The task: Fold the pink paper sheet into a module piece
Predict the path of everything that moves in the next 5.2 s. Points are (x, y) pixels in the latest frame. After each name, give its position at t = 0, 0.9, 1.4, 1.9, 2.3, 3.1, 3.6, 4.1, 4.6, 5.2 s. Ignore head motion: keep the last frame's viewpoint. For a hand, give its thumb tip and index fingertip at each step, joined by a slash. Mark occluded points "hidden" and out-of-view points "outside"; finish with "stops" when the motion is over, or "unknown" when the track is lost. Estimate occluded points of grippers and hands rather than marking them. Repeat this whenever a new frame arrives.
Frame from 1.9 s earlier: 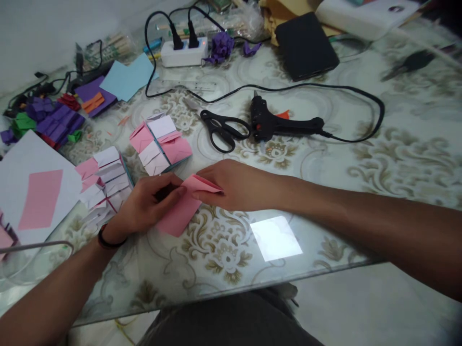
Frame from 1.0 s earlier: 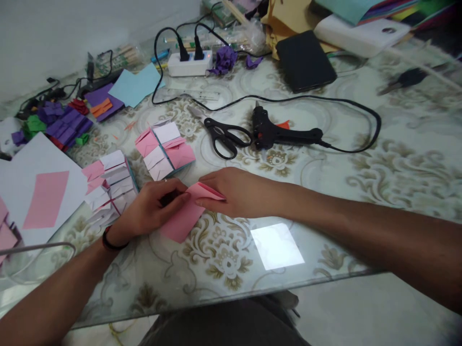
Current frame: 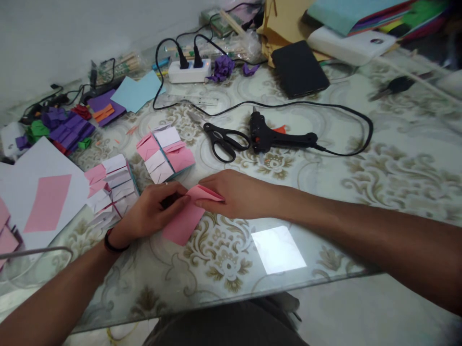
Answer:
folded pink paper sheet: (191, 211) (196, 218) (194, 216) (200, 220) stops
left hand: (188, 197)/(187, 203) (192, 203)/(184, 211) (191, 202)/(183, 209) (194, 208)/(188, 215) (194, 207)/(186, 216) stops

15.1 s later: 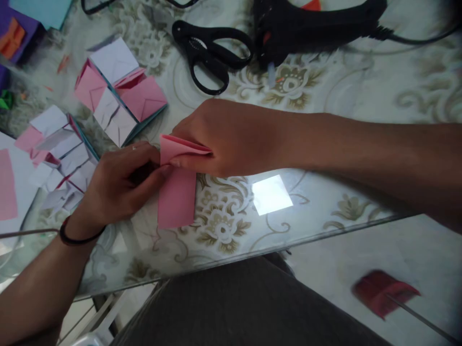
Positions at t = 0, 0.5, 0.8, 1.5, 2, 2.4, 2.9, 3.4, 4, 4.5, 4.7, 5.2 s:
left hand: (170, 168)/(166, 176) (173, 170)/(169, 170) (167, 169)/(161, 179) stops
right hand: (174, 162)/(196, 160) (174, 159)/(207, 149) (171, 163)/(193, 163) (171, 164)/(190, 165) (167, 165)/(191, 164) (167, 164)/(191, 165) (167, 164)/(190, 165) (168, 164)/(187, 167) (171, 164)/(194, 162) stops

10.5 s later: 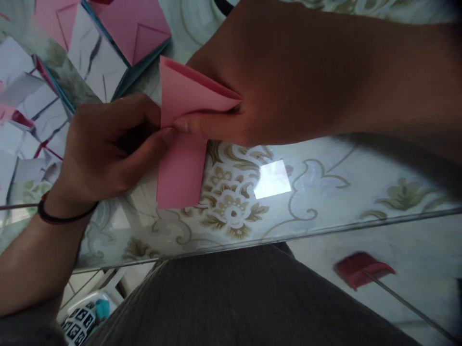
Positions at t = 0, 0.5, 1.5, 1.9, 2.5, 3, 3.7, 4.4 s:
folded pink paper sheet: (186, 139) (185, 139) (181, 151) (180, 151) (179, 152) (178, 151) (180, 150) (184, 147)
right hand: (172, 115)/(219, 113) (170, 114)/(219, 109) (175, 125)/(205, 124) (175, 126)/(194, 125) (175, 125)/(198, 126) (176, 126)/(201, 128) (177, 127)/(197, 126) (173, 123)/(210, 119)

